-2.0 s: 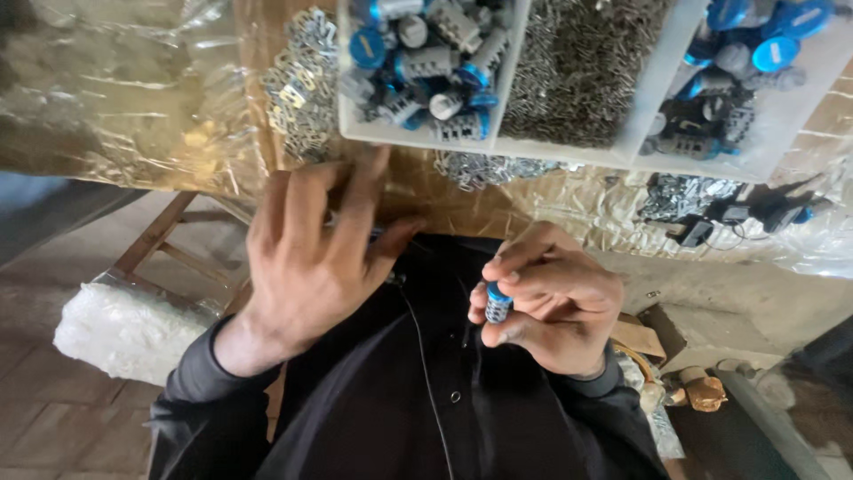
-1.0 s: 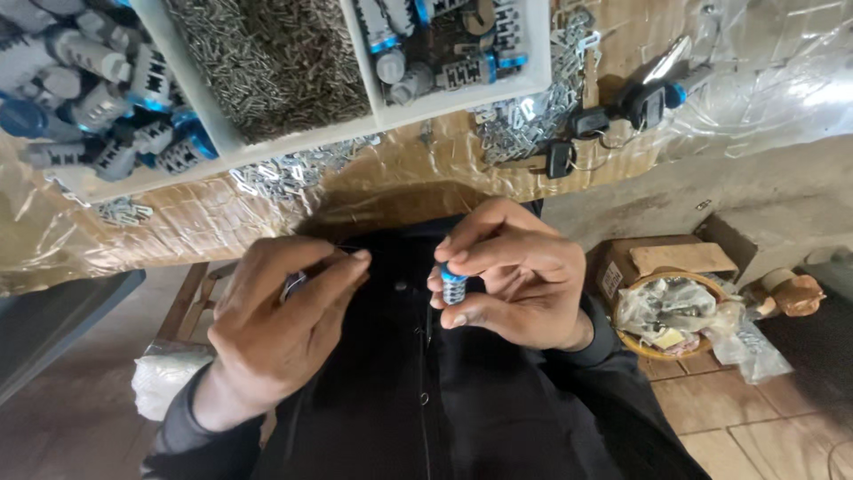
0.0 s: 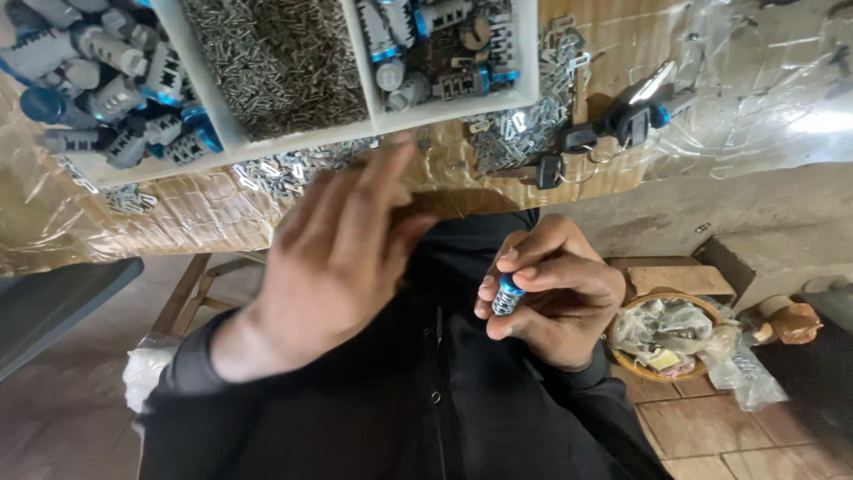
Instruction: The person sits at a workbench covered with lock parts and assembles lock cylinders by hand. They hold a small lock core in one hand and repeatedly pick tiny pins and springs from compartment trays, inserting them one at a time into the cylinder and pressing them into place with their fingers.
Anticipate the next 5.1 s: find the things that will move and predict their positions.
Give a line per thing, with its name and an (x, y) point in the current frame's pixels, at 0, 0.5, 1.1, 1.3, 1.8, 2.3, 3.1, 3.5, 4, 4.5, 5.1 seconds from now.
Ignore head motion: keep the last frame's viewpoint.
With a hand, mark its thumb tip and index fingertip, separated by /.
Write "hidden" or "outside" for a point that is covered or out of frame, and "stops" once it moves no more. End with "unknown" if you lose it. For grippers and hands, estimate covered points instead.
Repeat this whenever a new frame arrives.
grey lock core with blue cap: (507, 296) (493, 283) (445, 264) (416, 291) (451, 281) (437, 271) (514, 286) (502, 280) (445, 273) (511, 279) (500, 280)
left hand: (463, 196)/(445, 127) (387, 234)/(377, 225) (420, 287)/(414, 282) (389, 323)/(391, 302) (360, 223)/(369, 209) (402, 282)/(398, 276) (454, 214)/(448, 160) (454, 221)/(451, 172) (413, 290)/(417, 284) (478, 257)/(476, 229) (447, 223)/(450, 203)
right hand: (495, 321)/(518, 276) (481, 309)/(498, 262) (439, 296)/(448, 247) (417, 327)/(414, 280) (446, 308)/(454, 257) (434, 306)/(447, 255) (503, 312)/(523, 265) (495, 314)/(510, 267) (438, 302)/(454, 249) (499, 309)/(514, 255) (492, 309)/(513, 261)

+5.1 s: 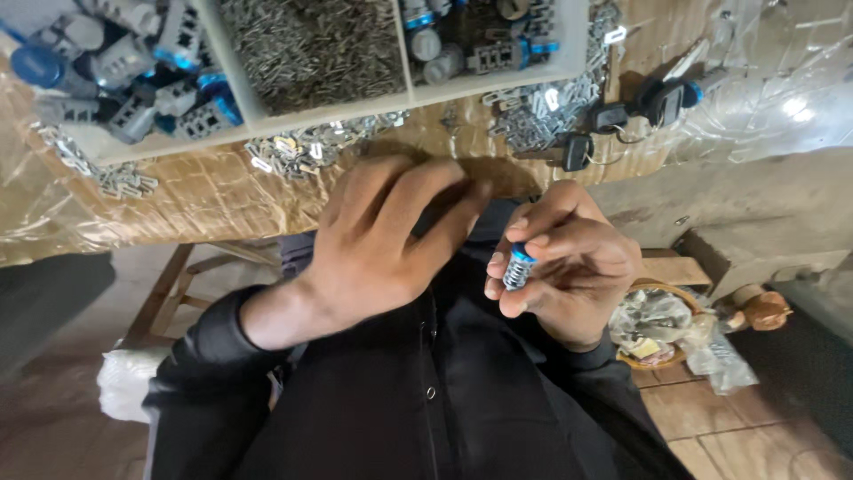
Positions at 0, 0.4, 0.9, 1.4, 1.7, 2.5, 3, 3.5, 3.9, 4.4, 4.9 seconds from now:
grey lock core with blue cap: (518, 267) (535, 257) (560, 265) (470, 261) (448, 256) (582, 282) (557, 233) (414, 291) (429, 267) hidden hidden
bunch of black keys with lock cores attached: (633, 113) (633, 113) (633, 113) (633, 113) (633, 113) (633, 113) (261, 319) (309, 314) (399, 346) hidden hidden
left hand: (464, 208)/(470, 187) (450, 252)/(450, 227) (411, 212)/(422, 181) (407, 311)/(406, 307) (430, 260)/(419, 254) (559, 294)/(563, 244) (418, 304)/(424, 268) (311, 316)/(334, 301) (358, 344)/(396, 322) (273, 6)/outside outside
right hand: (511, 296)/(532, 247) (533, 294)/(558, 236) (554, 301)/(588, 248) (462, 299)/(480, 237) (440, 294)/(457, 234) (592, 315)/(585, 255) (558, 241)/(562, 214) (430, 282)/(434, 270) (448, 310)/(453, 266) outside outside

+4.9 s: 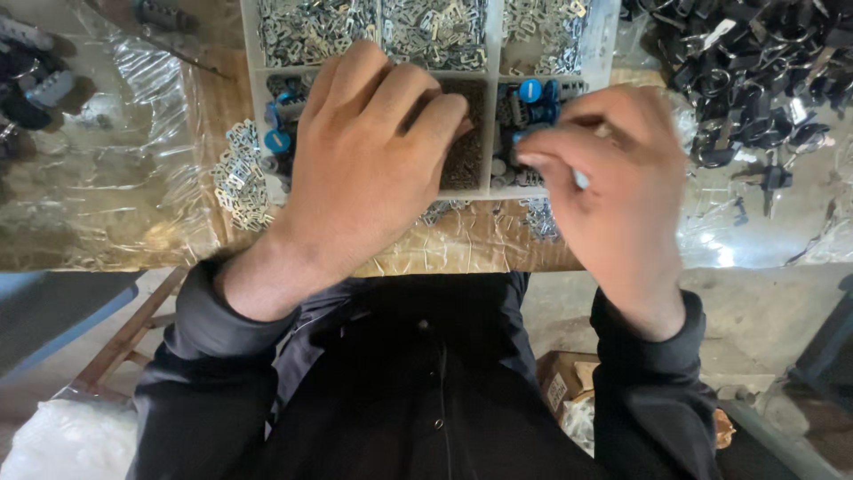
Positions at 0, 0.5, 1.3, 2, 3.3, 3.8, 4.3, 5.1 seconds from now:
grey lock core with blue cap: (525, 141) (526, 148) (512, 142) (507, 146) (521, 119) (516, 131) (537, 107) (502, 147)
left hand: (451, 127)/(445, 114) (457, 136)/(454, 123) (472, 147)/(471, 119) (465, 162)/(458, 147) (472, 134)/(465, 100) (476, 164)/(472, 131) (461, 142)/(448, 118) (496, 152)/(483, 132)
right hand: (532, 152)/(532, 154) (524, 160)/(524, 141) (508, 160)/(530, 114) (499, 174)/(522, 134) (511, 159)/(545, 99) (513, 165)/(533, 105) (522, 146)/(552, 83) (502, 171)/(525, 134)

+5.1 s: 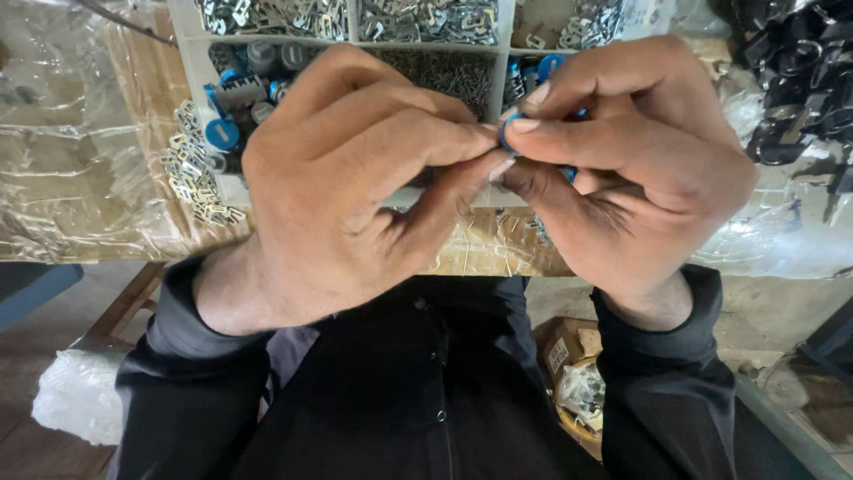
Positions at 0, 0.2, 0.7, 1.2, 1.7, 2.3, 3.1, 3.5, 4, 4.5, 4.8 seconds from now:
grey lock core with blue cap: (510, 136) (543, 111) (536, 127) (532, 139) (529, 149) (539, 107) (692, 303) (545, 331) (541, 316) (734, 336) (682, 244)
pair of black-headed keys on a ring: hidden hidden hidden hidden hidden hidden hidden hidden hidden (641, 328) (612, 257)
left hand: (500, 150)/(483, 127) (495, 125)/(465, 89) (477, 152)/(476, 123) (496, 142)/(462, 138) (484, 156)/(440, 143) (457, 124)/(464, 114) (495, 312)/(526, 281) (604, 208)/(612, 195) (567, 183)/(595, 160) (536, 325)/(559, 304) (525, 291)/(545, 272)
right hand: (509, 165)/(540, 121) (518, 150)/(566, 82) (526, 166)/(570, 98) (518, 174)/(562, 123) (509, 172)/(561, 130) (516, 151)/(565, 82) (645, 324)/(738, 298) (523, 343)/(557, 322) (516, 334)/(558, 315) (688, 332)/(774, 323) (651, 260)/(725, 250)

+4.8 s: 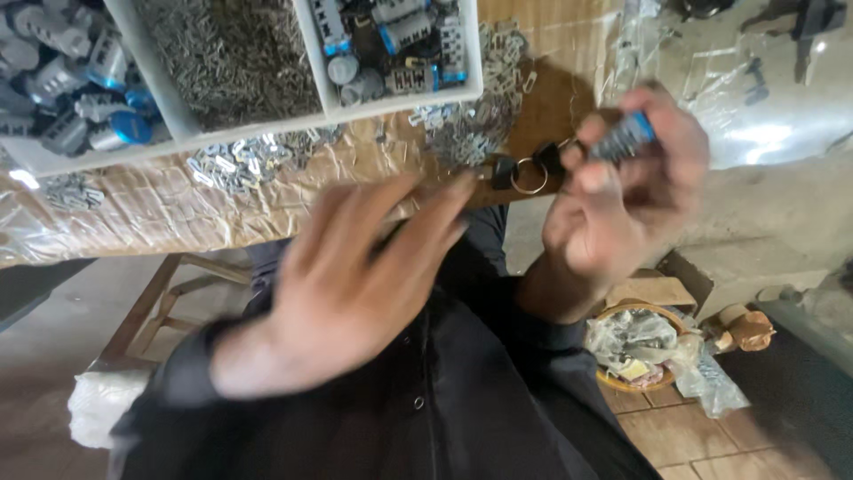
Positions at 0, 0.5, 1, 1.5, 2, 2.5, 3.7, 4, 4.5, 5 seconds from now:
grey lock core with blue cap: (621, 137) (511, 261) (414, 299) (406, 272) (419, 265) (367, 287) (397, 312) (396, 283) (401, 271) (403, 277)
left hand: (439, 222)/(444, 193) (329, 248)/(334, 233) (340, 236)/(329, 178) (323, 243)/(312, 238) (383, 270)/(376, 255) (311, 277)/(299, 280) (211, 25)/(230, 6) (187, 86)/(175, 22) (208, 120)/(172, 64) (371, 293)/(362, 275)
right hand: (595, 166)/(666, 131) (494, 294)/(529, 233) (406, 329)/(418, 279) (404, 302)/(416, 255) (414, 302)/(427, 245) (371, 317)/(368, 264) (396, 338)/(405, 295) (394, 310)/(398, 269) (400, 298)/(407, 254) (389, 316)/(403, 252)

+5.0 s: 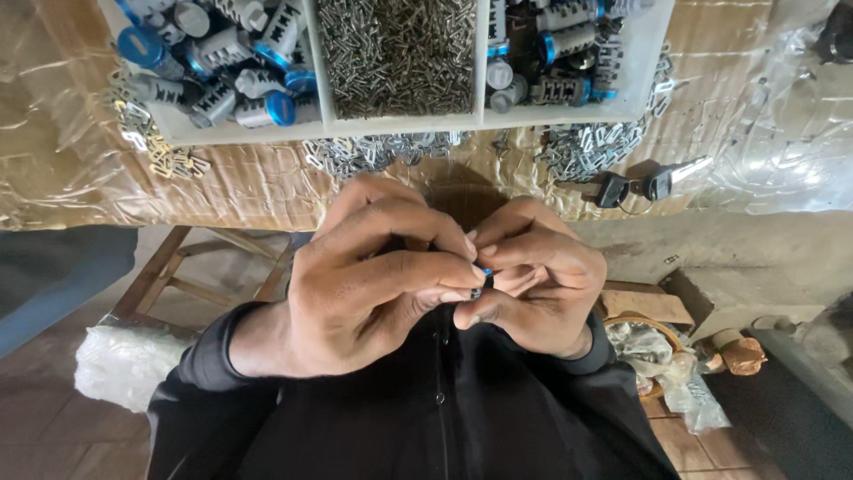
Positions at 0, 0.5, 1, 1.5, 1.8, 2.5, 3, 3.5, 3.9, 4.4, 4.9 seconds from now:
grey lock core with blue cap: (481, 280) (471, 286) (492, 276) (505, 284) (489, 272) (430, 278) (488, 305) (499, 280) (563, 275) (549, 289) (498, 275)
left hand: (465, 296)/(466, 278) (454, 301)/(460, 287) (402, 284)/(394, 269) (410, 246)/(411, 236) (406, 277)/(407, 264) (412, 307)/(422, 291) (416, 235)/(426, 208) (448, 254)/(451, 251) (404, 281)/(408, 262) (433, 207)/(444, 191) (443, 307)/(450, 294)
right hand: (460, 316)/(486, 255) (457, 323)/(476, 259) (487, 312)/(506, 253) (492, 313)/(516, 259) (476, 303)/(497, 249) (436, 305)/(435, 269) (485, 334)/(497, 285) (484, 306)/(508, 259) (544, 305)/(579, 258) (531, 321)/(565, 275) (488, 307)/(510, 254)

